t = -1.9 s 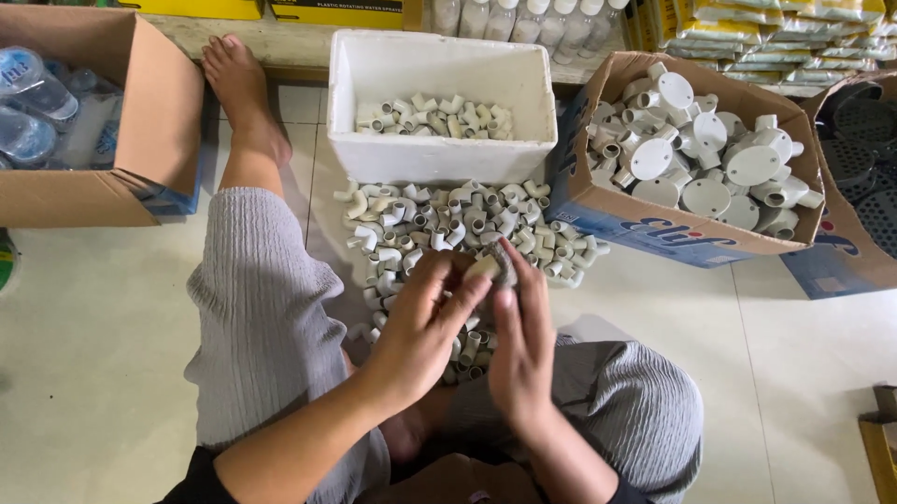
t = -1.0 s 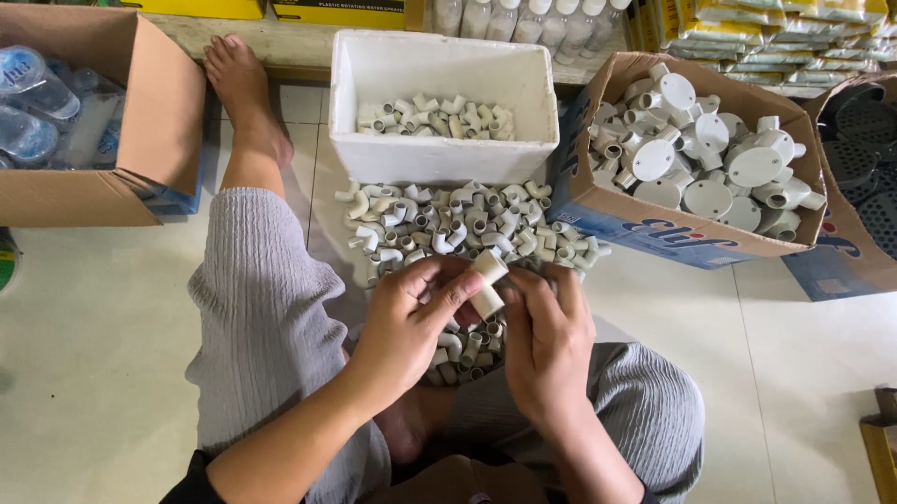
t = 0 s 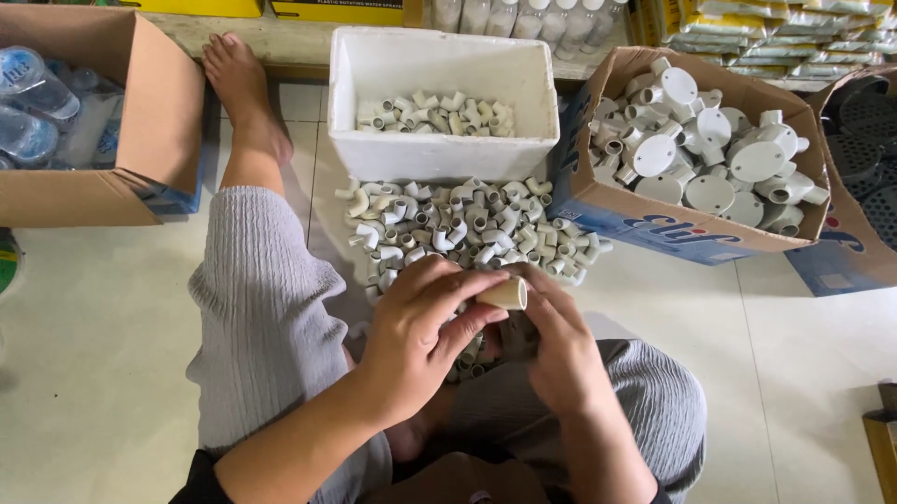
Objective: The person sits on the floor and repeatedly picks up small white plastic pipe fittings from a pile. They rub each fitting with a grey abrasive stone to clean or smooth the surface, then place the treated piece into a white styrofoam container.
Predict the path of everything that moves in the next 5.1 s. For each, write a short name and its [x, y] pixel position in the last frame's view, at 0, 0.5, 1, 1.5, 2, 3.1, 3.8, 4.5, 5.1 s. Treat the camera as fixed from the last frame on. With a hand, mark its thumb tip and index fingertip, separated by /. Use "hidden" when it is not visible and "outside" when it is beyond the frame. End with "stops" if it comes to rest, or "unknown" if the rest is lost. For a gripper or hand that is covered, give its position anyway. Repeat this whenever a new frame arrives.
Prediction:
grey abrasive pad: [519, 330] [520, 288] [508, 269] [504, 270] [534, 287] [515, 267] [510, 299] [530, 298] [490, 284]
cream plastic elbow fitting: [503, 294] [483, 274] [472, 285] [475, 290] [486, 273] [477, 293] [458, 176] hidden hidden
left hand: [498, 309]/[501, 269] [486, 296]/[483, 266] [488, 315]/[456, 291] [478, 311]/[454, 281] [463, 289]/[467, 252] [486, 315]/[482, 265] [447, 173]/[453, 201] [434, 292]/[430, 293] [476, 247]/[498, 284]
right hand: [501, 338]/[508, 283] [509, 297]/[532, 270] [503, 296]/[484, 267] [508, 286]/[484, 259] [488, 306]/[516, 264] [511, 293]/[496, 267] [528, 250]/[489, 271] [553, 274]/[514, 268] [470, 311]/[479, 257]

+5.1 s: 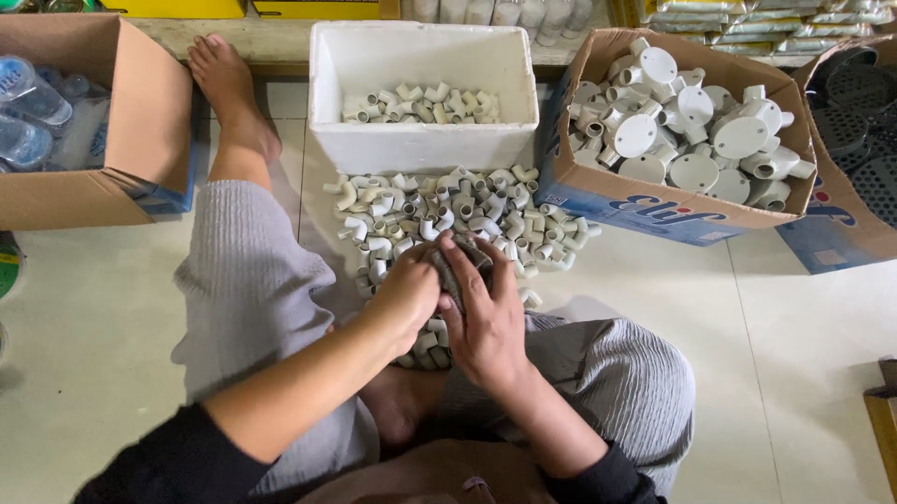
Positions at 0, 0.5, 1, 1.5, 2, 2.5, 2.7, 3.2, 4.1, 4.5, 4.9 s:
grey abrasive pad: [461, 267] [448, 255] [453, 258] [474, 266] [470, 275] [479, 283] [455, 286] [497, 266] [485, 266] [494, 273] [476, 284]
white plastic elbow fitting: hidden hidden [425, 246] [436, 244] [428, 248] [425, 240] [432, 244] [447, 246] [460, 253] [459, 265] [445, 225]
left hand: [448, 232]/[474, 269] [418, 236]/[438, 253] [413, 239]/[425, 249] [424, 238]/[427, 234] [439, 260]/[438, 226] [419, 241]/[421, 219] [441, 253]/[440, 223] [449, 259]/[451, 241] [457, 259]/[455, 265] [460, 274]/[440, 256] [429, 239]/[431, 220]
right hand: [443, 294]/[450, 242] [440, 277]/[431, 228] [446, 285]/[455, 246] [447, 283]/[470, 251] [435, 285]/[445, 257] [451, 307]/[465, 277] [464, 267]/[452, 245] [478, 275]/[498, 243] [495, 230]/[469, 224] [495, 237]/[482, 233] [494, 250]/[473, 232]

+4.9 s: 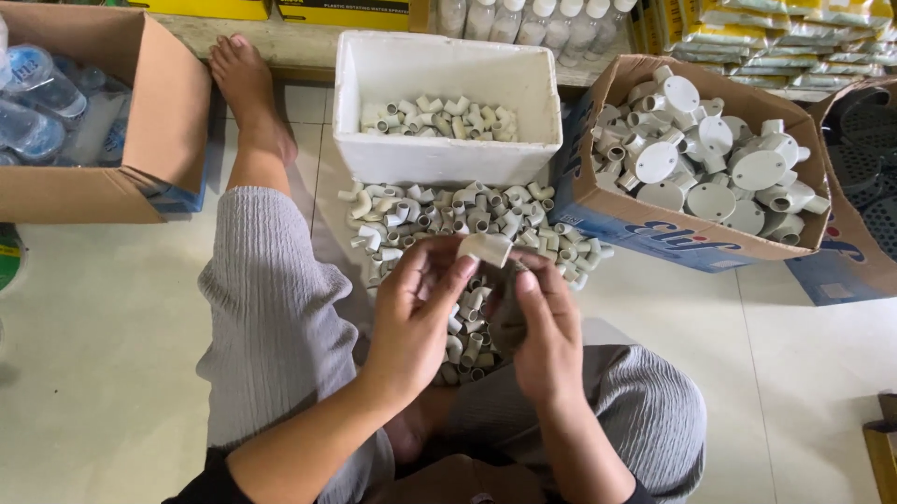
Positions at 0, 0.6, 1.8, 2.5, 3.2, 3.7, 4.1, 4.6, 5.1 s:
grey abrasive pad: [509, 308] [490, 289] [512, 285] [525, 345] [532, 331] [531, 316] [542, 305] [485, 269] [534, 306]
white plastic elbow fitting: [485, 249] [455, 251] [496, 287] [489, 294] [481, 72] hidden hidden hidden hidden
white plastic elbow fitting: hidden hidden hidden hidden hidden hidden [472, 243] [471, 296] [499, 280]
left hand: [470, 263]/[469, 242] [460, 263]/[444, 275] [498, 300]/[487, 277] [488, 297]/[483, 265] [478, 85]/[434, 69] [421, 259]/[415, 266] [486, 255]/[466, 248] [485, 284]/[476, 251] [503, 292]/[488, 258]
right hand: [530, 275]/[506, 255] [468, 319]/[469, 293] [495, 283]/[511, 256] [520, 270]/[487, 310] [535, 301]/[511, 300] [545, 285]/[522, 283] [550, 294]/[534, 281] [511, 277]/[479, 255] [541, 254]/[514, 275]

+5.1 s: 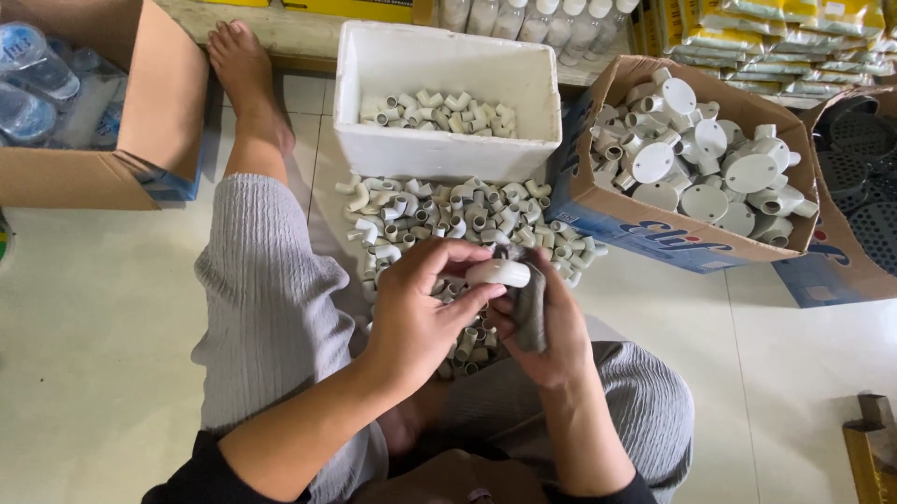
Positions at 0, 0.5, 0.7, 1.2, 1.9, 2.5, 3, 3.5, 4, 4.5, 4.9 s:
grey abrasive pad: [530, 301] [518, 276] [556, 256] [513, 285] [525, 277] [512, 291] [513, 285] [511, 292] [534, 329] [525, 306] [469, 289]
white plastic elbow fitting: [498, 274] [482, 275] [501, 283] [486, 256] [484, 246] [503, 275] [479, 281] [479, 288] [490, 290] hidden hidden
left hand: [501, 286]/[487, 252] [490, 289]/[479, 274] [492, 285]/[500, 275] [488, 270]/[484, 262] [470, 249]/[488, 241] [495, 286]/[494, 258] [483, 281]/[487, 260] [459, 296]/[481, 279] [489, 310]/[485, 280] [505, 247]/[492, 255] [462, 281]/[462, 278]
right hand: [538, 250]/[511, 270] [505, 284]/[492, 275] [536, 260]/[538, 249] [496, 283]/[509, 252] [502, 283]/[517, 243] [541, 270]/[509, 248] [494, 300]/[510, 247] [490, 304]/[502, 275] [524, 270]/[496, 309] [515, 301]/[521, 285] [489, 325]/[521, 276]

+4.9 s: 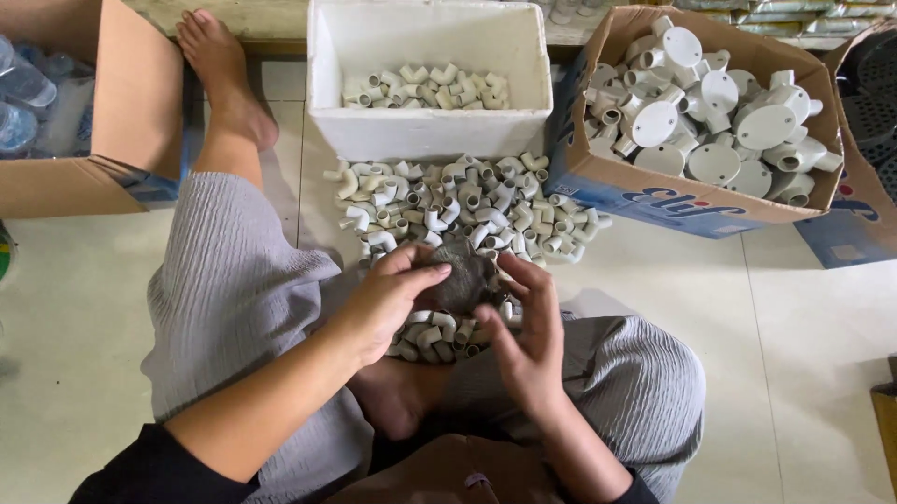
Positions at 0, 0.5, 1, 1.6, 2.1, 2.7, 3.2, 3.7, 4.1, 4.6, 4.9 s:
grey abrasive pad: [457, 276] [456, 274] [533, 280] [530, 283] [526, 266] [510, 258] [482, 256] [497, 274] [500, 261] [495, 273] [486, 293]
white plastic elbow fitting: hidden hidden hidden [443, 214] [490, 289] [469, 252] [470, 275] [468, 264] [466, 256] [455, 254] [450, 262]
left hand: [448, 268]/[449, 264] [427, 266]/[421, 255] [422, 236]/[407, 231] [448, 220]/[433, 212] [492, 267]/[490, 270] [488, 264]/[469, 246] [470, 292]/[472, 258] [460, 255]/[454, 253] [466, 246]/[452, 241] [468, 274]/[453, 252] [445, 254]/[441, 240]
right hand: [474, 313]/[506, 260] [495, 287]/[505, 278] [526, 261]/[530, 276] [545, 250]/[532, 259] [554, 241]/[503, 224] [527, 261]/[546, 226] [498, 258]/[478, 237] [481, 284]/[485, 268] [501, 288]/[499, 236] [468, 293]/[479, 262] [458, 311]/[466, 292]

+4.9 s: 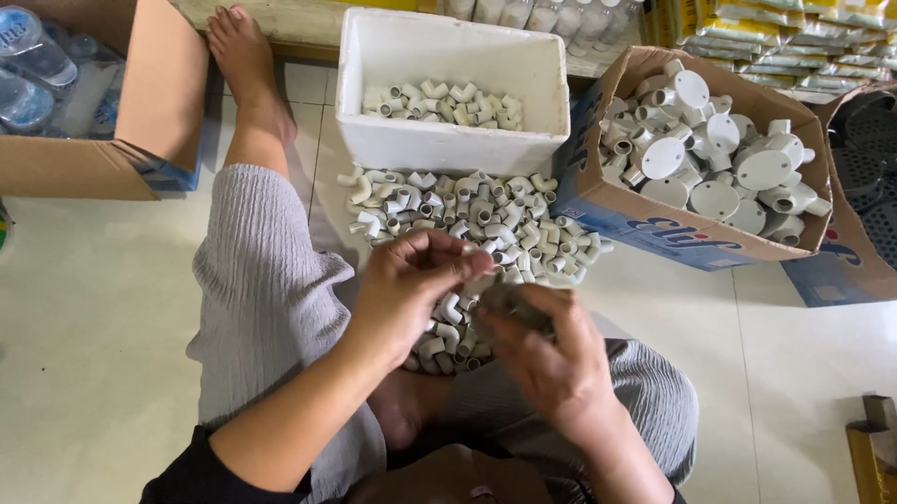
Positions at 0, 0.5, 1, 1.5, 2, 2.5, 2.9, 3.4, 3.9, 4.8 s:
grey abrasive pad: [513, 309] [515, 325] [536, 288] [534, 279] [511, 280] [508, 273] [499, 290] [524, 277] [542, 296] [548, 265]
white plastic elbow fitting: [478, 277] [499, 288] [505, 258] [490, 275] [474, 288] [483, 286] [490, 283] [499, 281] [485, 248] [521, 299]
left hand: [475, 269]/[471, 255] [515, 311]/[500, 275] [499, 287]/[504, 268] [467, 259]/[485, 294] [461, 257]/[481, 296] [478, 245]/[507, 298] [463, 263]/[468, 299] [475, 252]/[486, 309] [465, 256]/[459, 276] [527, 311]/[529, 281]
right hand: [483, 325]/[495, 307] [530, 292]/[499, 281] [525, 294]/[538, 274] [539, 307]/[527, 271] [490, 307]/[504, 257] [493, 291]/[498, 253] [488, 294]/[483, 294] [503, 293]/[508, 245] [569, 314]/[554, 270] [553, 253]/[543, 239]

